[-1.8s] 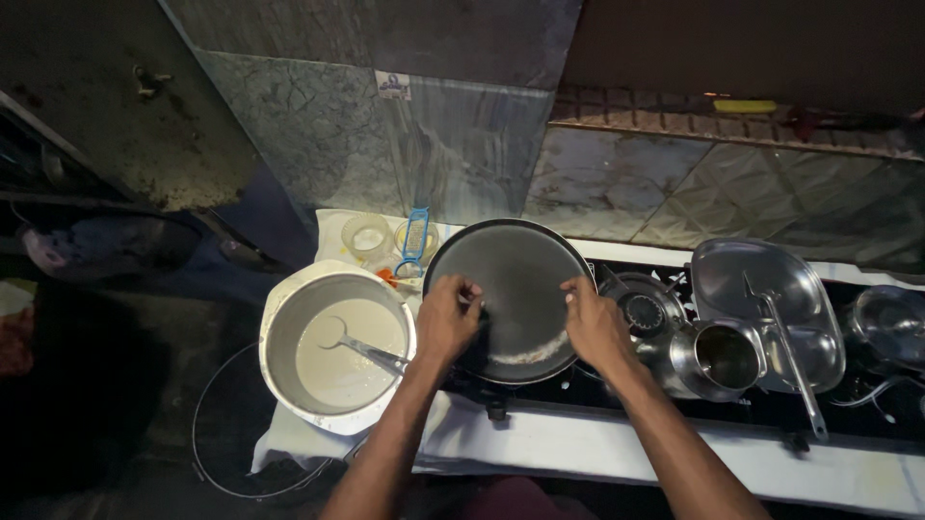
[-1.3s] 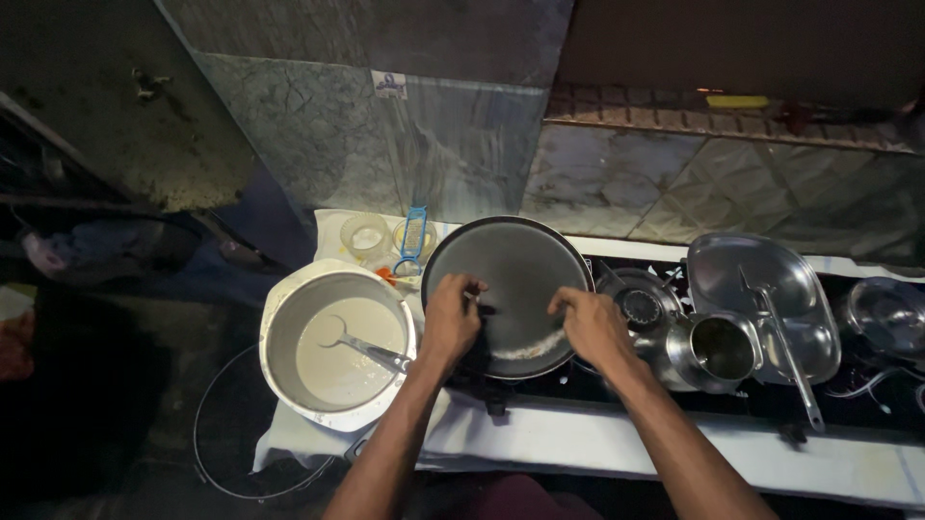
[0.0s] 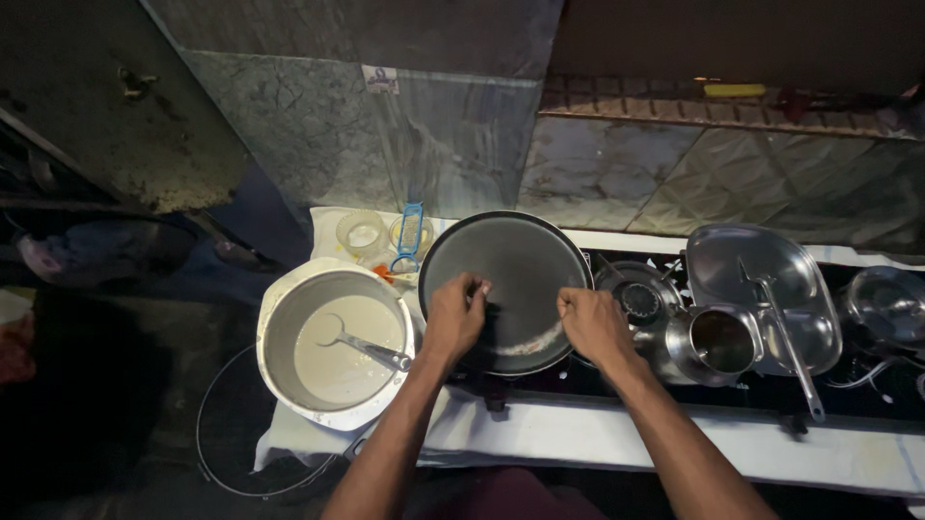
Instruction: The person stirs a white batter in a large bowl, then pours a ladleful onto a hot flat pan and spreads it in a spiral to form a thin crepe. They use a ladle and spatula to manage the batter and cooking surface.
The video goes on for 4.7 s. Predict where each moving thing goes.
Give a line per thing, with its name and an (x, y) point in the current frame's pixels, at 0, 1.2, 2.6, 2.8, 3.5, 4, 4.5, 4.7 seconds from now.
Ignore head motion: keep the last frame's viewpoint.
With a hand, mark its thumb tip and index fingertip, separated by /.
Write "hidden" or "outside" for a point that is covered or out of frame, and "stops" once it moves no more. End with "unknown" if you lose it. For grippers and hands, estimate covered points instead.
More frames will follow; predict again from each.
left hand: (486, 286)/(481, 284) (473, 295)/(473, 279) (442, 303)/(439, 294) (516, 291)/(514, 281) (798, 338)/(801, 321) (903, 368)/(900, 357) (899, 365)/(895, 352) (890, 350)/(890, 333)
right hand: (572, 304)/(565, 314) (544, 300)/(546, 290) (461, 302)/(468, 297) (529, 282)/(534, 281) (800, 332)/(817, 330) (908, 367)/(915, 368) (916, 354)/outside (908, 335)/outside

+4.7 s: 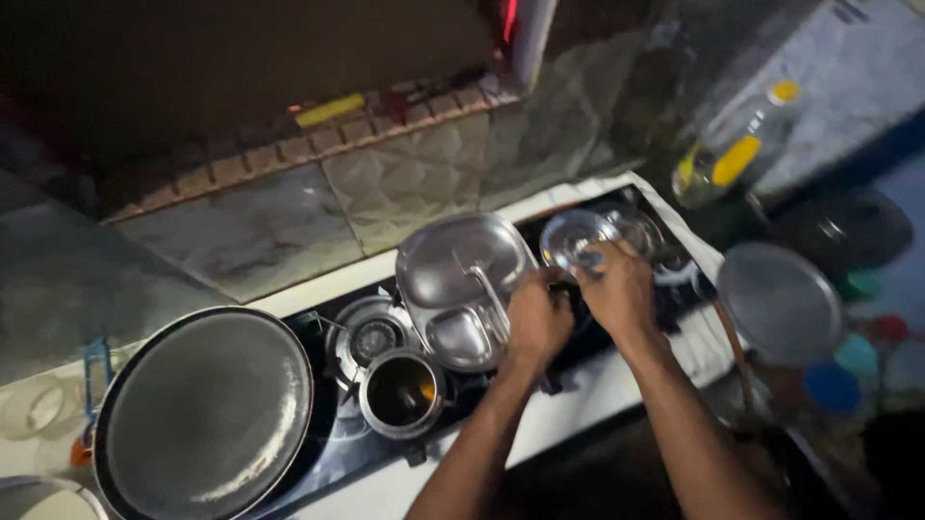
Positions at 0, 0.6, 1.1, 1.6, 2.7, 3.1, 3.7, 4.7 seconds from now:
long steel spatula: (500, 309) (500, 309) (500, 309) (516, 318) (413, 352) (403, 394) (382, 379) (382, 379)
small round steel lid with knob: (577, 240) (589, 254) (633, 327) (618, 328) stops
small steel serving spoon: hidden hidden (597, 242) (597, 242) (597, 242) (597, 242) (597, 242) (618, 252)
left hand: (564, 292)/(560, 275) (575, 288)/(571, 275) (555, 343)/(534, 345) (559, 381)/(548, 409) (359, 359)/(352, 358) (333, 389)/(328, 396) (467, 306)/(449, 295) (418, 302)/(402, 306)
right hand: (575, 269)/(587, 251) (594, 261)/(603, 241) (628, 330)/(639, 318) (614, 328)/(629, 311) (466, 391)/(464, 391) (464, 407)/(467, 380) (525, 286)/(526, 275) (630, 240)/(632, 230)

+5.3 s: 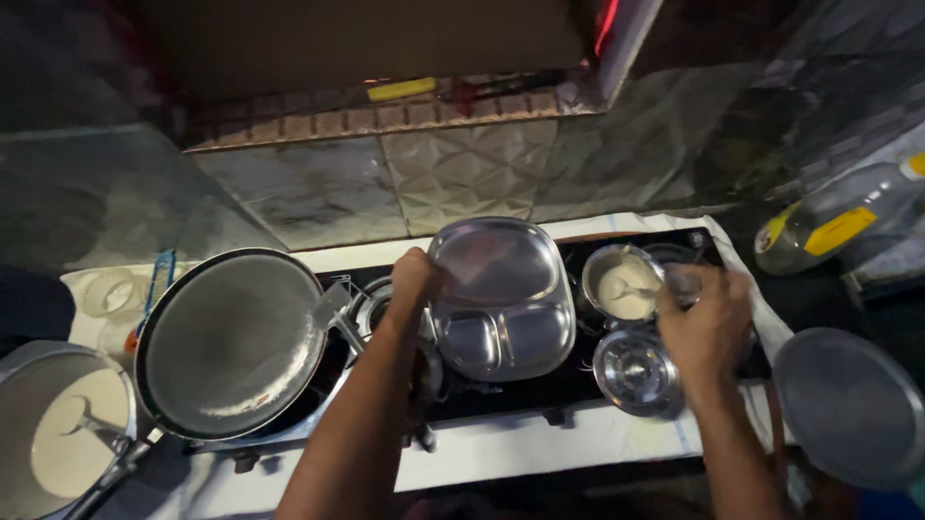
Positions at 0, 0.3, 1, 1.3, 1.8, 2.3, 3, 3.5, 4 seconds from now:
steel compartment plate: (502, 298) (506, 295) (509, 258) (512, 244) (522, 246) (513, 267) (513, 276) (516, 279) (504, 279)
long steel spatula: (358, 347) (358, 347) (408, 376) (442, 347) (478, 346) (477, 362) (484, 372) stops
small steel serving spoon: (646, 293) (643, 300) (643, 300) (643, 300) (643, 300) (643, 300) (649, 305) (667, 285) (638, 303)
left hand: (451, 281)/(432, 279) (449, 273)/(429, 267) (432, 237)/(427, 227) (436, 229)/(427, 217) (442, 240)/(430, 228) (440, 252)/(427, 240) (447, 263)/(434, 255) (445, 272)/(433, 263) (431, 273)/(421, 267)
right hand: (664, 289)/(688, 276) (444, 440)/(444, 443) (458, 429)/(457, 438) (498, 413)/(494, 421) (498, 399)/(495, 401) (489, 405)/(505, 393) (654, 305)/(665, 308) (675, 285)/(680, 279) (668, 298)/(663, 297)

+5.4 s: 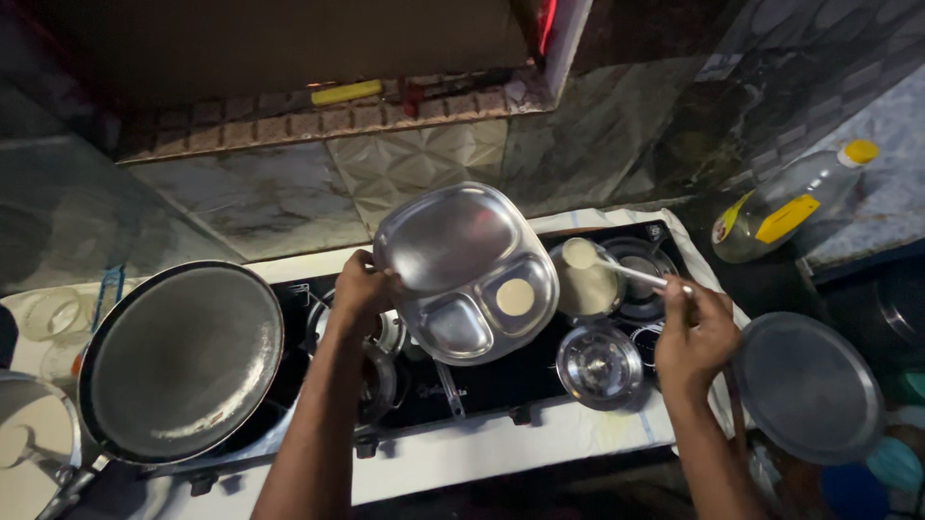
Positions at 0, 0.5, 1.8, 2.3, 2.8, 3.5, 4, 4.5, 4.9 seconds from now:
small steel serving spoon: (627, 270) (608, 302) (565, 297) (622, 280) (604, 306) (580, 288) (578, 282) (608, 289) (616, 301)
right hand: (664, 284)/(666, 278) (624, 300)/(628, 297) (609, 307)/(608, 296) (643, 287)/(648, 279) (636, 309)/(630, 306) (626, 297)/(625, 286) (632, 294)/(632, 282) (624, 294)/(630, 288) (647, 307)/(645, 300)

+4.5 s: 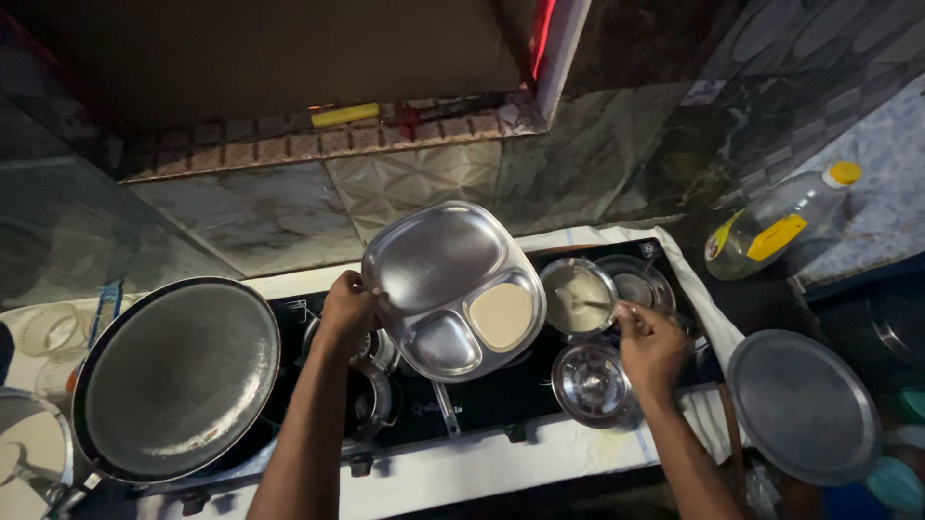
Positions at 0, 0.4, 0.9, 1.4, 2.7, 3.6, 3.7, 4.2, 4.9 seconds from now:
small steel serving spoon: (604, 306) (612, 318) (584, 300) (585, 292) (587, 295) (614, 292) (608, 297) (608, 306) (569, 292)
right hand: (620, 312)/(626, 306) (644, 324)/(641, 318) (631, 305)/(630, 295) (629, 307)/(630, 299) (638, 300)/(636, 290) (640, 294)/(647, 287) (624, 304)/(631, 296) (648, 315)/(646, 310) (618, 314)/(623, 297)

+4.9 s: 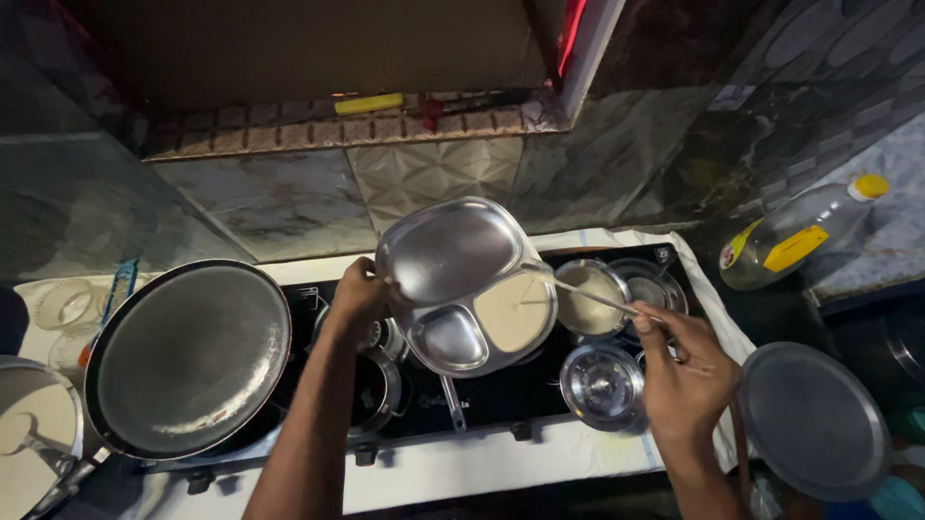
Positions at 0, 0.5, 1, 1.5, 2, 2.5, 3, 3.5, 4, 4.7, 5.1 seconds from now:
long steel spatula: (449, 387) (449, 387) (449, 387) (449, 387) (449, 387) (449, 387) (449, 387) (439, 391) (439, 393) (507, 506) hidden
small steel serving spoon: (588, 295) (630, 304) (618, 315) (574, 306) (621, 310) (610, 317) (601, 313) stops
left hand: (390, 276)/(388, 271) (388, 275)/(385, 268) (388, 275)/(384, 268) (389, 272)/(387, 266) (391, 267)/(390, 259) (395, 269)/(394, 257) (407, 271)/(408, 258) (405, 273)/(406, 261) (406, 275)/(402, 261) (408, 270)/(402, 260) (403, 266)/(401, 264)
right hand: (636, 320)/(643, 303) (660, 305)/(664, 298) (662, 321)/(662, 315) (623, 311)/(622, 297) (668, 319)/(667, 318) (636, 327)/(647, 323) (524, 391)/(523, 385) (442, 410)/(459, 400) (444, 442)/(453, 435) outside unknown

